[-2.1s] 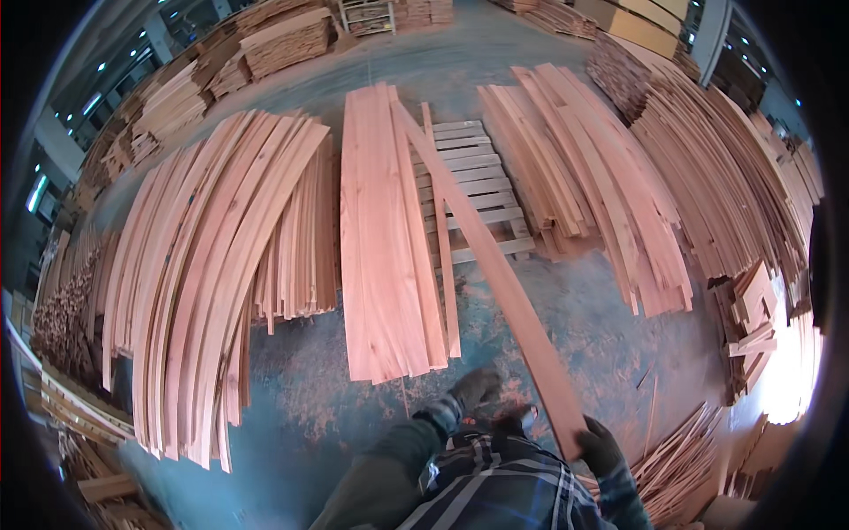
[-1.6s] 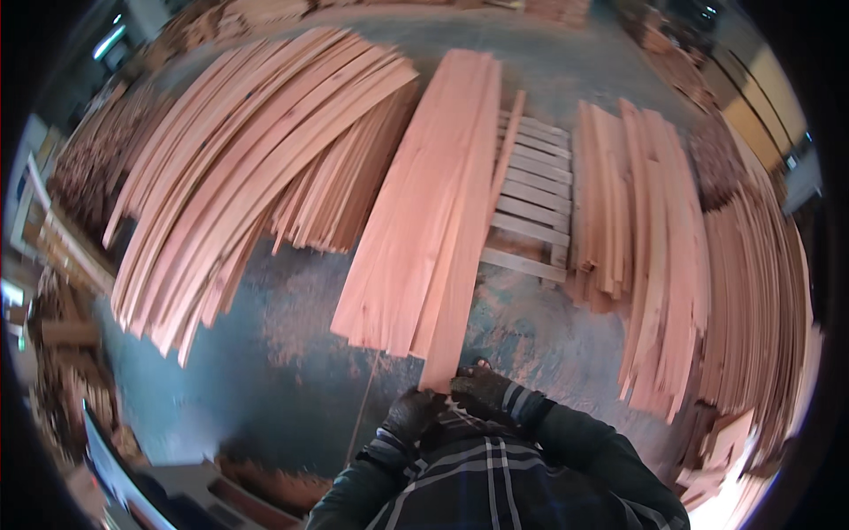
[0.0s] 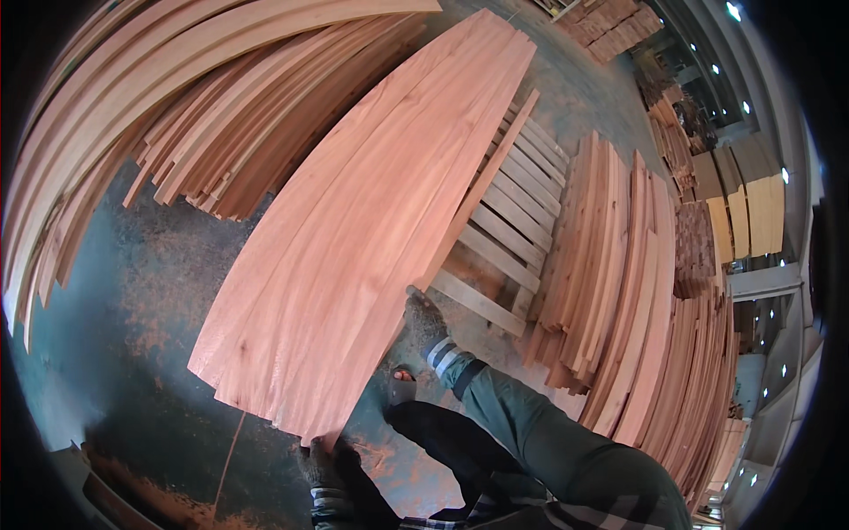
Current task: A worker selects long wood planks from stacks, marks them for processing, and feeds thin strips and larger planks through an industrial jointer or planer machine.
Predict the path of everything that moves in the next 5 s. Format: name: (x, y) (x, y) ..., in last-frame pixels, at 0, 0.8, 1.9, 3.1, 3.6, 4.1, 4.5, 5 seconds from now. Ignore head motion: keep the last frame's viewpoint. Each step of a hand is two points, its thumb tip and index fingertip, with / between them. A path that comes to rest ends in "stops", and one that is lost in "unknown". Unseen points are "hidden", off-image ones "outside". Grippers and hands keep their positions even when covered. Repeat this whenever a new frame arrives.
long wooden plank: (431, 232) (424, 256) (443, 191) stops
left hand: (314, 440)/(314, 435) (328, 429)/(321, 428) (259, 527)/(258, 522) outside outside outside unknown
right hand: (412, 298)/(405, 294) (424, 289)/(419, 279) outside/(486, 525) outside outside (290, 514)/(297, 503) (74, 441)/(76, 434) unknown

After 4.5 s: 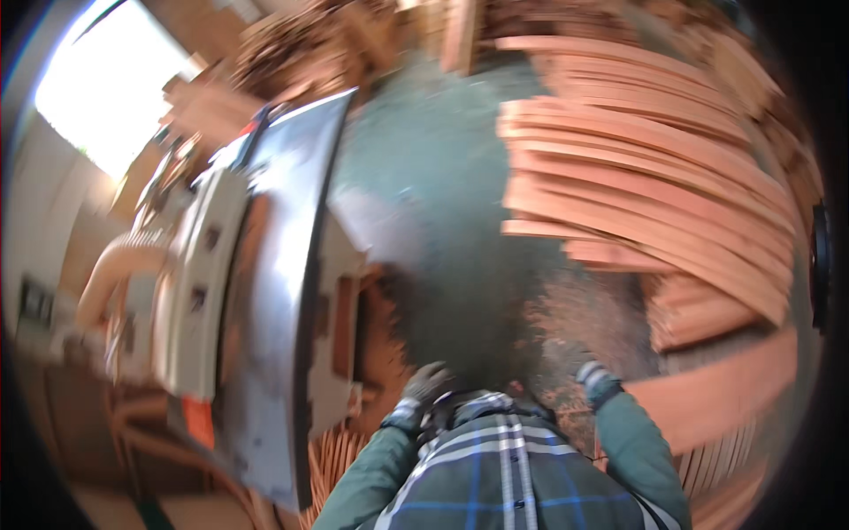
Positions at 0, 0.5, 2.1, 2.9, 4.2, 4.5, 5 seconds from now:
green air blow gun with hose: hidden hidden hidden hidden (232, 152) (232, 169) (217, 116)
left hand: (450, 380)/(450, 371) (405, 340)/(405, 343) (440, 108)/(438, 108) (455, 93)/(458, 95) (400, 96)/(403, 99) (354, 96)/(360, 102) (329, 100)/(330, 108)
right hand: (553, 355)/(554, 353) (496, 313)/(501, 317) (486, 85)/(487, 89) (448, 62)/(454, 64) (237, 144)/(235, 148) (223, 167)/(221, 173) (211, 114)/(205, 120)

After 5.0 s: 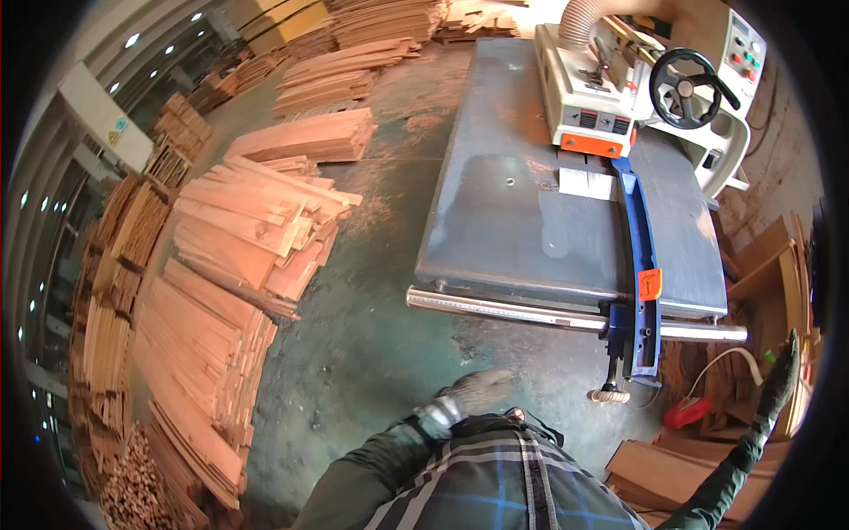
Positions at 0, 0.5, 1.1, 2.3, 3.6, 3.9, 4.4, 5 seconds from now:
green air blow gun with hose: (772, 359) (548, 362) (525, 245) (496, 194) (491, 137) (501, 143) (473, 135) (454, 101)
left hand: (508, 394)/(511, 379) (543, 371)/(557, 363) (428, 382)/(435, 377) (372, 375)/(372, 374) (357, 385)/(356, 387) (359, 386)/(358, 388) (353, 377)/(351, 379) (360, 272)/(359, 274)
right hand: (785, 348)/(790, 333) (541, 379)/(567, 350) (519, 268)/(532, 251) (510, 189)/(493, 190) (491, 133)/(491, 139) (501, 137)/(501, 145) (473, 146)/(474, 150) (448, 109)/(449, 112)

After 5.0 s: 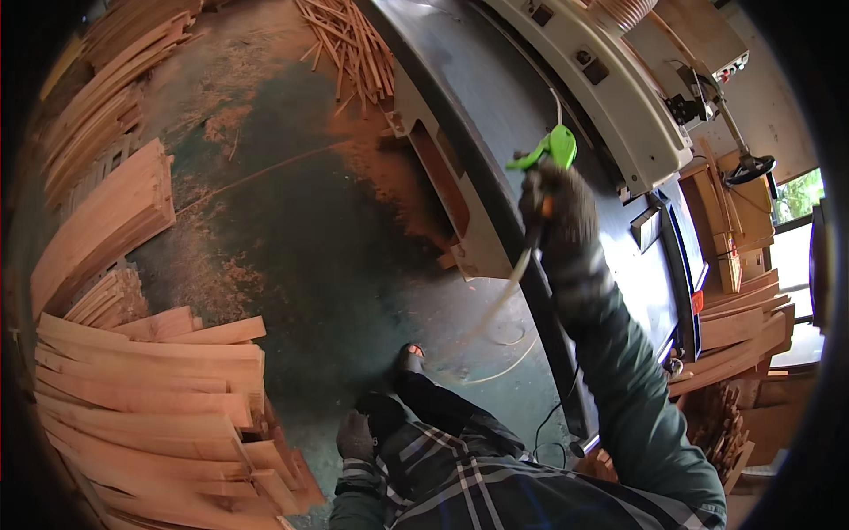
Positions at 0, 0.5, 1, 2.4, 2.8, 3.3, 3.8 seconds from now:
green air blow gun with hose: (560, 148) (532, 78) (526, 71) (546, 79) (565, 128) (699, 317) (721, 427)
left hand: (370, 418)/(364, 417) (365, 389)/(361, 385) (362, 383)/(359, 382) (360, 384)/(358, 384) (360, 387)/(357, 383) (370, 434)/(366, 434) (370, 462)/(371, 463)
right hand: (553, 170)/(536, 167) (536, 80)/(533, 85) (540, 72)/(538, 78) (558, 98)/(567, 81) (577, 169)/(582, 168) (688, 325)/(676, 312) (707, 428)/(701, 422)

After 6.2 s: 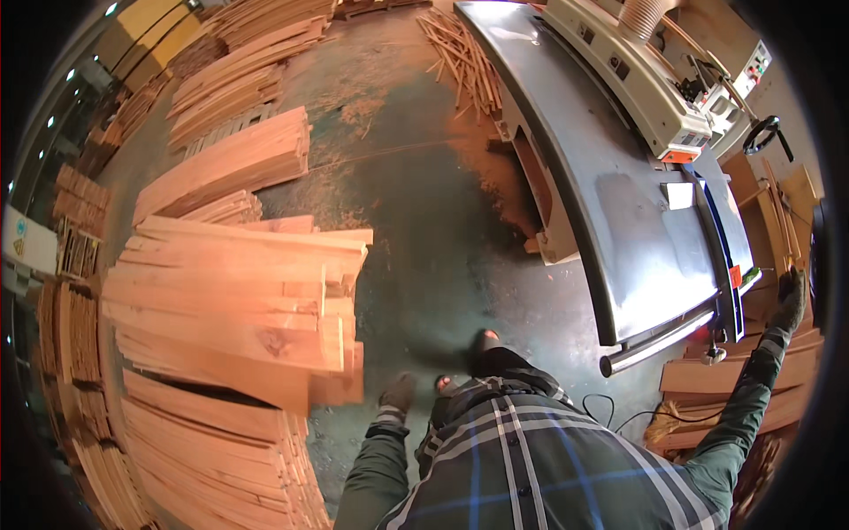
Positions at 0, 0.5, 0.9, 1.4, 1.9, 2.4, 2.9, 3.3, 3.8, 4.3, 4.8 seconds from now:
thin wooden stick: hidden hidden hidden (448, 67) (448, 67) (448, 67) (448, 67) (448, 67) (448, 67) (434, 41) (398, 2)
left hand: (412, 384)/(412, 383) (404, 235)/(402, 239) (408, 224)/(409, 231) (413, 136)/(408, 145) (361, 110)/(358, 119) (349, 93)/(348, 97) (375, 38)/(374, 44) (386, 42)/(384, 47) (391, 48)/(391, 49) (384, 49)/(382, 52) (399, 4)/(407, 2)
right hand: (799, 281)/(797, 272) (706, 175)/(708, 168) (743, 242)/(752, 244) (551, 120)/(555, 124) (437, 31)/(440, 37) (424, 38)/(429, 44) (428, 61)/(431, 69) (441, 44)/(444, 50) (438, 81)/(443, 83) (424, 54)/(424, 58) outside

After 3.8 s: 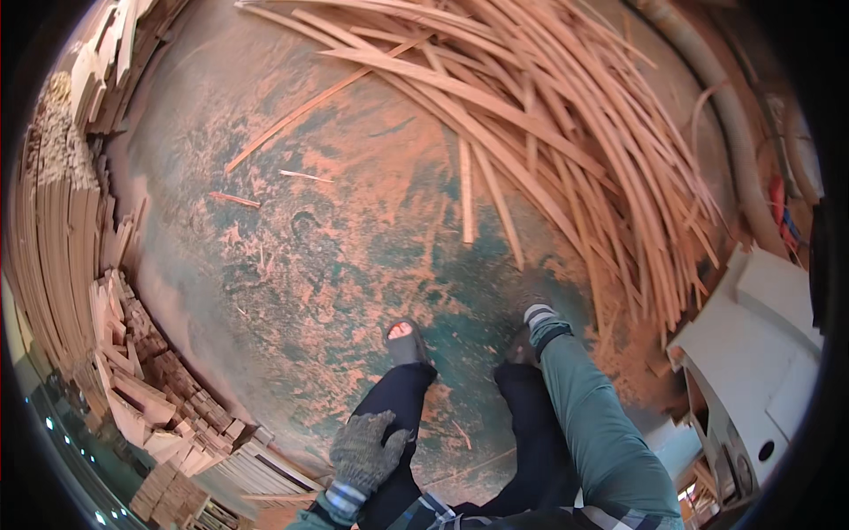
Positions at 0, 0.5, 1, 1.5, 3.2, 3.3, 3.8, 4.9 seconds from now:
thin wooden stick: (482, 162) (446, 189) outside hidden hidden hidden outside (716, 521)
left hand: (402, 434)/(390, 419) (381, 442)/(370, 427) outside unknown
right hand: (512, 285)/(518, 271) (492, 334)/(490, 331) unknown

